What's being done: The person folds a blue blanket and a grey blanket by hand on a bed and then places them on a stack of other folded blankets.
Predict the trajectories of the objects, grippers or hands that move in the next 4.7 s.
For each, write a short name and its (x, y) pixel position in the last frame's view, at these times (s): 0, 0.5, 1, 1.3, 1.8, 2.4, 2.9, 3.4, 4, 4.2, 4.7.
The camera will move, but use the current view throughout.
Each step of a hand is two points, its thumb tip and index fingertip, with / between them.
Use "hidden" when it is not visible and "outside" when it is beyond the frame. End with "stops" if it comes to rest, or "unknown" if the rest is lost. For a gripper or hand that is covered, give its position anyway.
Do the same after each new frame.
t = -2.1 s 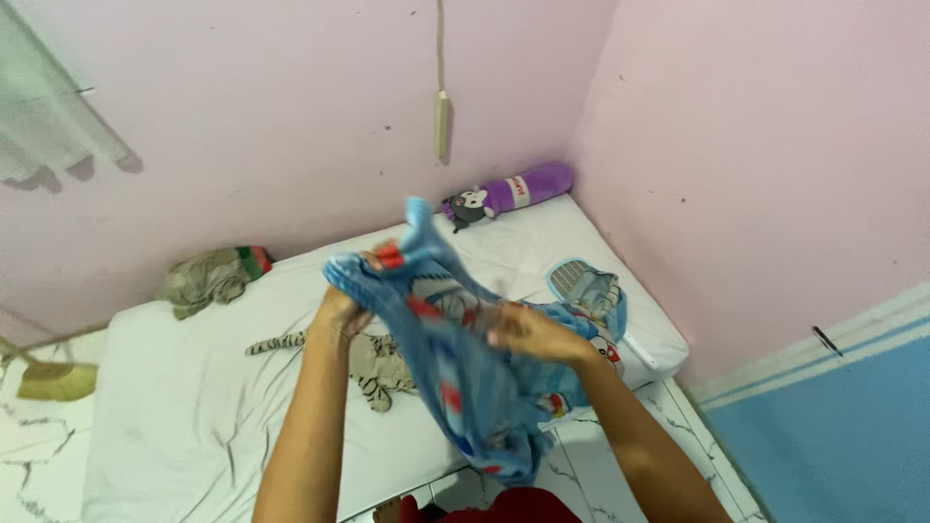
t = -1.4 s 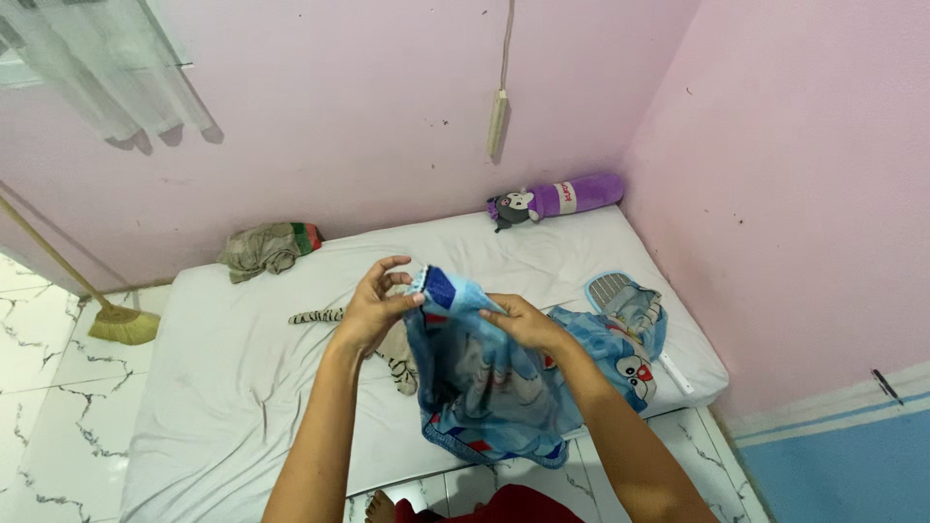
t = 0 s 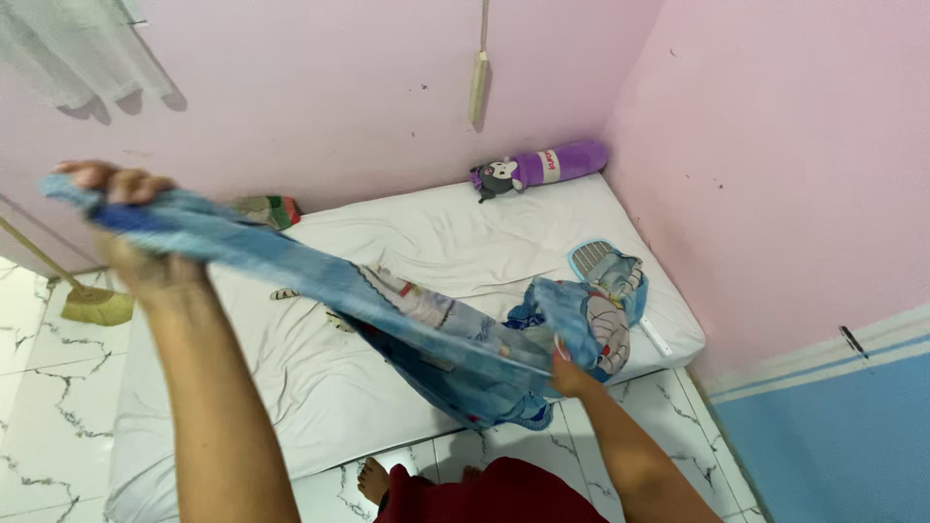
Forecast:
blue cartoon-print blanket: (436, 341) (492, 360) (482, 367) (459, 356) (482, 365) (480, 372) (437, 354) (468, 382) (458, 373) (450, 364) (461, 383)
left hand: (78, 187)/(83, 185) (440, 313)/(447, 310) (422, 293)/(425, 294) (349, 239)/(354, 233) (377, 297)/(374, 304) (446, 307)/(446, 310) (284, 210)/(302, 206) (376, 293)/(378, 296) (422, 287)/(427, 289) (369, 261)/(374, 260) (394, 316)/(390, 317)
right hand: (539, 377)/(540, 371) (494, 277)/(499, 275) (492, 335)/(489, 333) (513, 357)/(515, 345) (582, 241)/(576, 235) (462, 305)/(463, 309) (495, 356)/(489, 348) (557, 244)/(554, 233) (452, 324)/(450, 310) (483, 352)/(476, 340) (569, 273)/(559, 262)

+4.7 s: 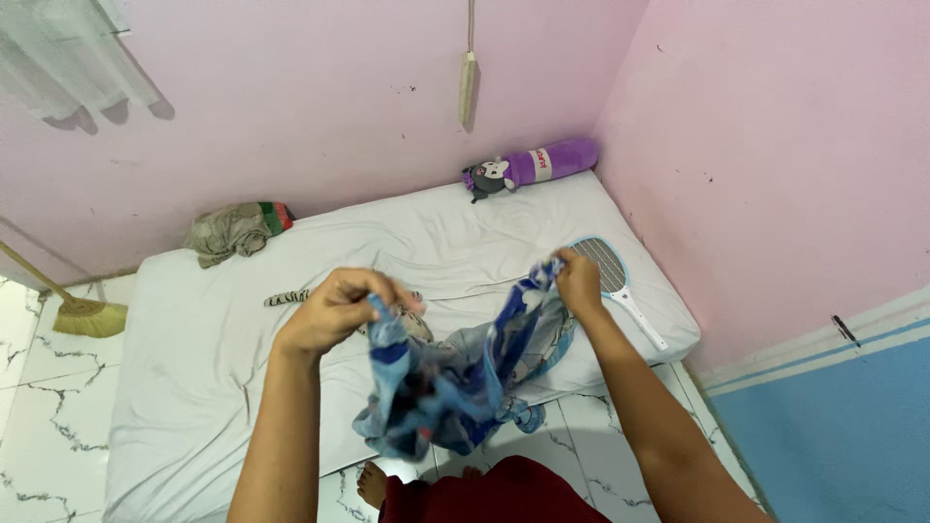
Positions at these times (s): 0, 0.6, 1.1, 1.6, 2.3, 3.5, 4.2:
blue cartoon-print blanket: (458, 378) (459, 377) (459, 387) (457, 392) (462, 397) (535, 349) (523, 279)
left hand: (389, 311)/(386, 313) (444, 287)/(447, 286) (472, 305)/(467, 301) (473, 315)/(459, 310) (500, 321)/(488, 308) (519, 321)/(513, 300) (419, 211)/(412, 204)
right hand: (564, 266)/(554, 256) (495, 307)/(485, 303) (478, 298)/(476, 298) (481, 307)/(473, 306) (493, 299)/(496, 304) (677, 233)/(666, 233) (776, 152)/(768, 156)

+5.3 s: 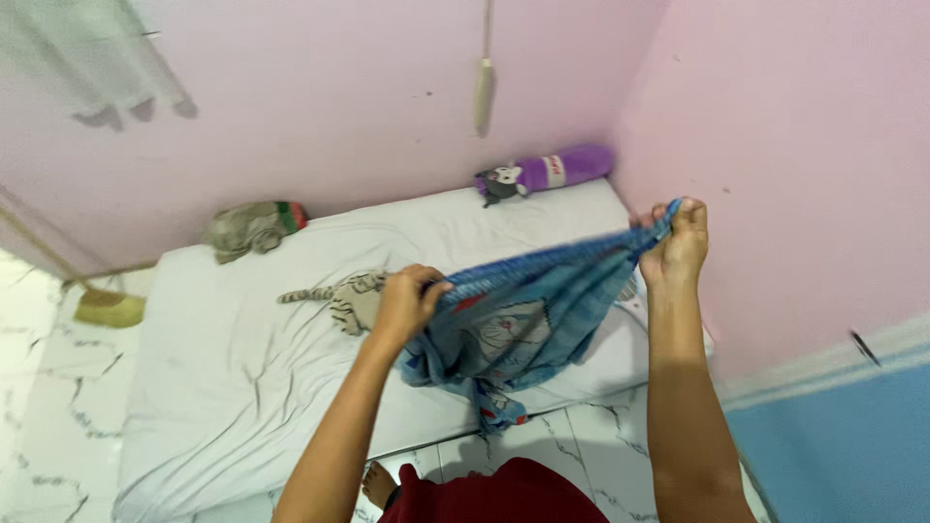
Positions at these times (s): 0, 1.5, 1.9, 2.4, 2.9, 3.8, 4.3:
blue cartoon-print blanket: (509, 320) (494, 305) (523, 300) (545, 301) (518, 320) (522, 309) (506, 340)
left hand: (450, 285)/(441, 280) (405, 251)/(393, 222) (427, 235)/(423, 225) (487, 321)/(490, 315) (497, 313)/(482, 301) (409, 281)/(405, 286) (443, 284)/(442, 278)
right hand: (687, 198)/(674, 204) (578, 227)/(571, 222) (646, 201)/(643, 197) (609, 185)/(616, 196) (534, 195)/(541, 212) (632, 198)/(629, 198) (557, 273)/(579, 236)

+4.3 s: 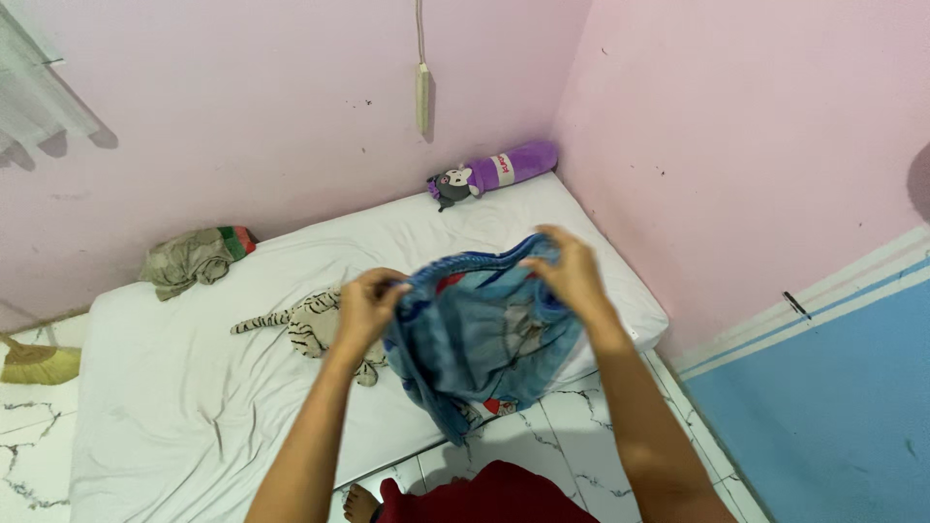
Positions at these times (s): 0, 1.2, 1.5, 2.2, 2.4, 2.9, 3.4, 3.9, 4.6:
blue cartoon-print blanket: (477, 334) (500, 300) (481, 276) (477, 278) (477, 280) (447, 336) (473, 332) (511, 289) (483, 288)
left hand: (408, 286)/(406, 280) (409, 279)/(395, 261) (352, 210)/(335, 186) (355, 237)/(348, 240) (359, 236)/(350, 229) (444, 270)/(441, 266) (442, 306)/(443, 288) (447, 289)/(439, 278) (394, 251)/(380, 256)
right hand: (518, 262)/(536, 225) (584, 198)/(573, 195) (627, 171)/(624, 179) (619, 167)/(620, 173) (617, 180)/(617, 183) (447, 281)/(442, 255) (507, 238)/(493, 230) (594, 169)/(587, 171) (594, 172)/(594, 175)

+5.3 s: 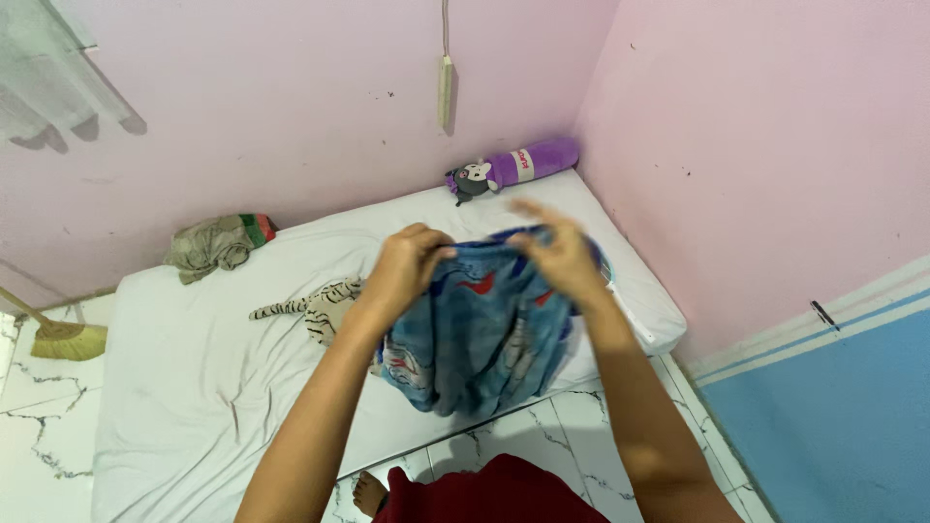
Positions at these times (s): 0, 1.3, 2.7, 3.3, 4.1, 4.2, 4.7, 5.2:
blue cartoon-print blanket: (480, 323) (478, 314) (473, 356) (470, 358) (466, 358) (466, 359) (480, 361) (478, 372)
left hand: (453, 251)/(450, 242) (386, 277)/(372, 281) (424, 278)/(422, 258) (442, 289)/(448, 285) (437, 281)/(434, 283) (432, 275)/(428, 277) (468, 283)/(461, 288) (469, 281)/(460, 287)
right hand: (512, 242)/(516, 208) (571, 220)/(573, 220) (469, 299)/(469, 298) (468, 298)/(466, 296) (472, 295)/(485, 293) (479, 284)/(492, 281) (485, 280)/(491, 268) (482, 286)/(481, 281)

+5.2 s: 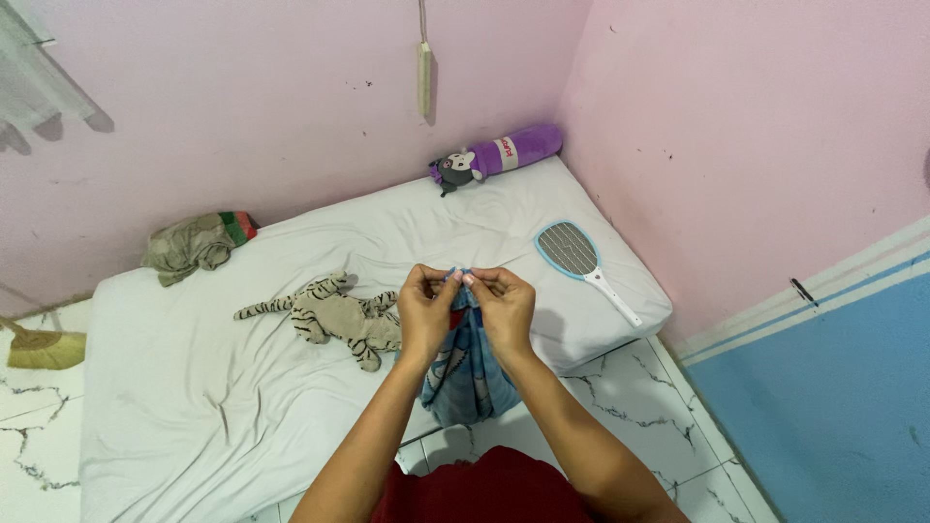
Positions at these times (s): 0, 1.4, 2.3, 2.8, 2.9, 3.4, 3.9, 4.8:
blue cartoon-print blanket: (468, 363) (478, 290) (468, 283) (477, 266) (477, 266) (454, 266) (473, 257) (474, 255)
left hand: (456, 272)/(447, 279) (452, 258)/(446, 232) (422, 293)/(436, 282) (469, 288)/(456, 279) (467, 284)/(457, 277) (372, 267)/(369, 268) (436, 301)/(423, 297) (427, 270)/(423, 268)
right hand: (469, 278)/(468, 272) (500, 156)/(486, 151) (506, 114)/(494, 113) (492, 111)/(481, 116) (489, 112)/(480, 117) (522, 93)/(516, 100) (496, 79)/(493, 85) (488, 73)/(500, 85)

